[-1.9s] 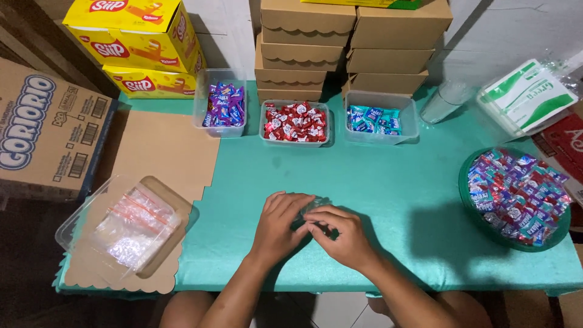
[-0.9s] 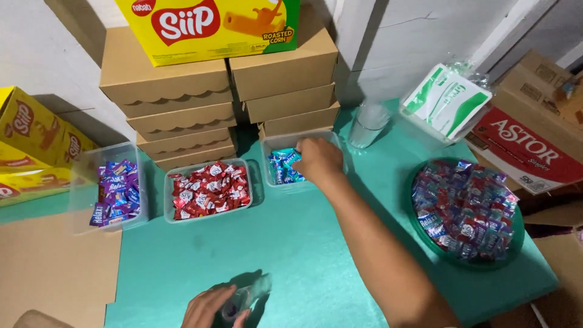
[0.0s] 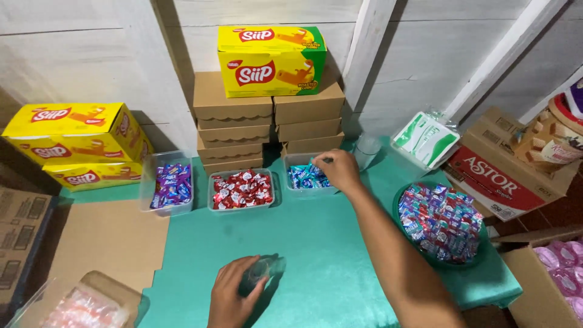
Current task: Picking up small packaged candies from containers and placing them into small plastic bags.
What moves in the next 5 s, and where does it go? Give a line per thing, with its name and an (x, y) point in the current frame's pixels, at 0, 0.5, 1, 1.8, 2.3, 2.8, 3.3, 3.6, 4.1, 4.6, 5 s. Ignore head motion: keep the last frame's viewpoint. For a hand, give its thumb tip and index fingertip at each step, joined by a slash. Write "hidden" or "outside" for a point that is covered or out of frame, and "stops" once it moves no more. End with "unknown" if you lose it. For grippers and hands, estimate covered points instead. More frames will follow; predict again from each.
teal and blue wrapped candy: hidden (287, 239) (281, 251) (267, 273) hidden hidden hidden hidden hidden hidden hidden
red and white wrapped candy: hidden hidden hidden hidden hidden hidden hidden hidden (226, 193) (230, 185) (275, 234)
right hand: (315, 162)/(318, 163) (298, 240)/(295, 235) (288, 262)/(287, 252) (278, 278)/(264, 268) (275, 286)/(260, 275) (282, 265)/(273, 260) (225, 206)/(221, 197) (227, 207)/(224, 195) (222, 199)/(224, 198) (233, 183)/(236, 185) (283, 232)/(279, 223)

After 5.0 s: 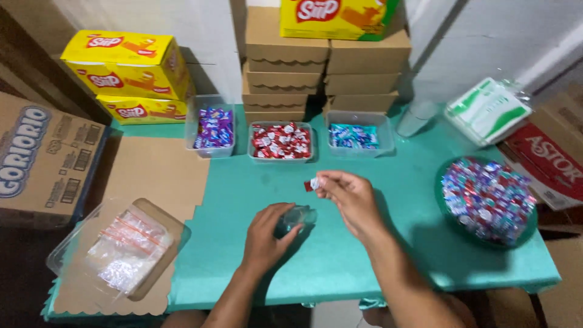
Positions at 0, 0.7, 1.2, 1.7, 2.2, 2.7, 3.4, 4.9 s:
red and white wrapped candy: (313, 184) (320, 208) (311, 219) (300, 219) hidden hidden (295, 226) (294, 219)
right hand: (322, 183)/(317, 174) (330, 210)/(332, 204) (323, 220)/(315, 212) (318, 233)/(308, 218) (314, 248)/(296, 226) (306, 236)/(310, 208) (307, 228)/(304, 222) (322, 220)/(313, 225)

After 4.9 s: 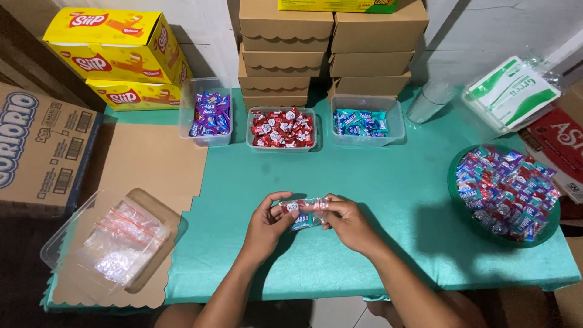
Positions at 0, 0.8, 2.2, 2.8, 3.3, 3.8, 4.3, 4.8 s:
small clear zip bag: (306, 212) (302, 210) (300, 208) (301, 207) (300, 205) (300, 212) (297, 212) (295, 208)
teal and blue wrapped candy: (305, 220) (302, 217) hidden hidden hidden (303, 219) (298, 219) (293, 214)
left hand: (299, 215)/(292, 192) (294, 210)/(289, 190) (297, 216)/(287, 185) (294, 215)/(286, 182) (288, 209)/(283, 183) (297, 211)/(293, 188) (296, 212)/(290, 190) (289, 206)/(284, 189)
right hand: (321, 210)/(311, 215) (325, 212)/(310, 214) (322, 211)/(309, 224) (322, 209)/(307, 217) (323, 208)/(308, 210) (314, 210)/(311, 203) (309, 211)/(304, 204) (303, 226)/(315, 189)

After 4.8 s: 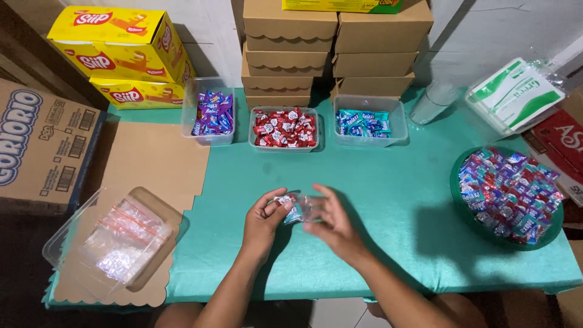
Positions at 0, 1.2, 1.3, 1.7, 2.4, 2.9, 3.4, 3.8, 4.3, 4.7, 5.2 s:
teal and blue wrapped candy: (293, 214) (309, 215) (309, 215) (310, 218) (305, 221) (301, 222) (300, 218) (299, 217) (300, 217) (302, 215) (305, 220)
red and white wrapped candy: (284, 200) (297, 213) (297, 212) (296, 213) (292, 217) (288, 214) (285, 212) (287, 214) (290, 217) (292, 220) hidden
left hand: (290, 206)/(285, 189) (300, 213)/(293, 194) (300, 213)/(293, 194) (301, 214)/(295, 192) (299, 215)/(297, 201) (298, 215)/(293, 196) (296, 211)/(286, 195) (296, 210)/(286, 194) (295, 209)/(289, 194) (296, 209)/(290, 194) (300, 214)/(293, 197)
right hand: (304, 226)/(316, 189) (309, 211)/(310, 205) (309, 212)/(311, 205) (309, 213)/(311, 207) (310, 214)/(308, 202) (307, 218)/(304, 214) (301, 223)/(299, 216) (301, 227)/(301, 214) (305, 219)/(305, 212) (306, 227)/(306, 212) (308, 214)/(306, 209)

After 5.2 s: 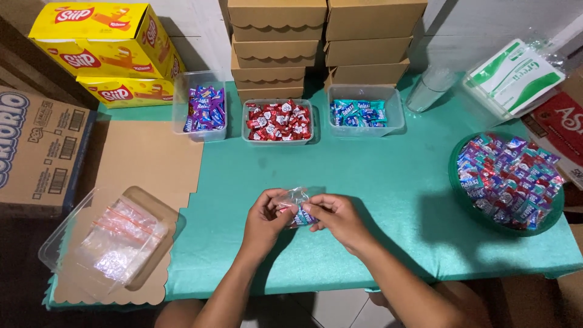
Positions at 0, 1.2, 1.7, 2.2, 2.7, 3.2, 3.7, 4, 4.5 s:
small clear zip bag: (300, 207) (302, 193) (301, 208) (303, 209) (307, 223) (310, 226) (307, 229) (304, 228) (302, 224)
teal and blue wrapped candy: (302, 215) hidden (301, 215) (304, 216) (310, 230) (312, 234) (308, 235) (303, 235) (300, 231)
left hand: (298, 209)/(290, 192) (299, 214)/(308, 201) (290, 213)/(293, 189) (293, 217)/(291, 185) (303, 226)/(303, 192) (308, 231)/(309, 197) (301, 217)/(292, 186) (300, 212)/(290, 191) (298, 213)/(286, 188)
right hand: (305, 209)/(304, 204) (301, 212)/(300, 210) (293, 225)/(294, 221) (296, 226)/(300, 209) (310, 204)/(308, 201) (315, 206)/(313, 204) (311, 207)/(309, 205) (308, 209)/(305, 207) (306, 210)/(304, 209)

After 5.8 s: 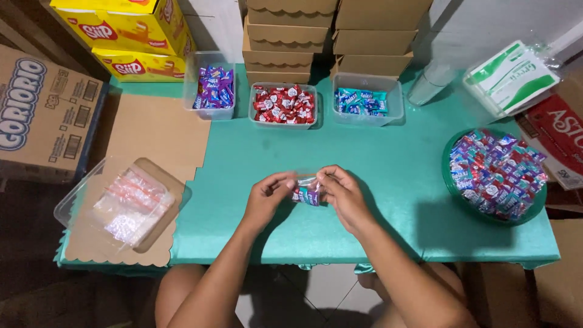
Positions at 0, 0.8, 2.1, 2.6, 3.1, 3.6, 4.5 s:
red and white wrapped candy: (296, 195) (294, 192) hidden hidden hidden (319, 200) (320, 193)
left hand: (293, 184)/(293, 173) (292, 183)/(296, 176) (293, 186)/(297, 190) (300, 195)/(301, 197) (284, 188)/(286, 191) (302, 196)/(302, 185) (289, 189)/(298, 185)
right hand: (319, 174)/(317, 174) (314, 189)/(319, 185) (304, 201)/(303, 182) (306, 198)/(306, 192) (317, 191)/(317, 187) (317, 183)/(320, 172) (321, 188)/(314, 182)

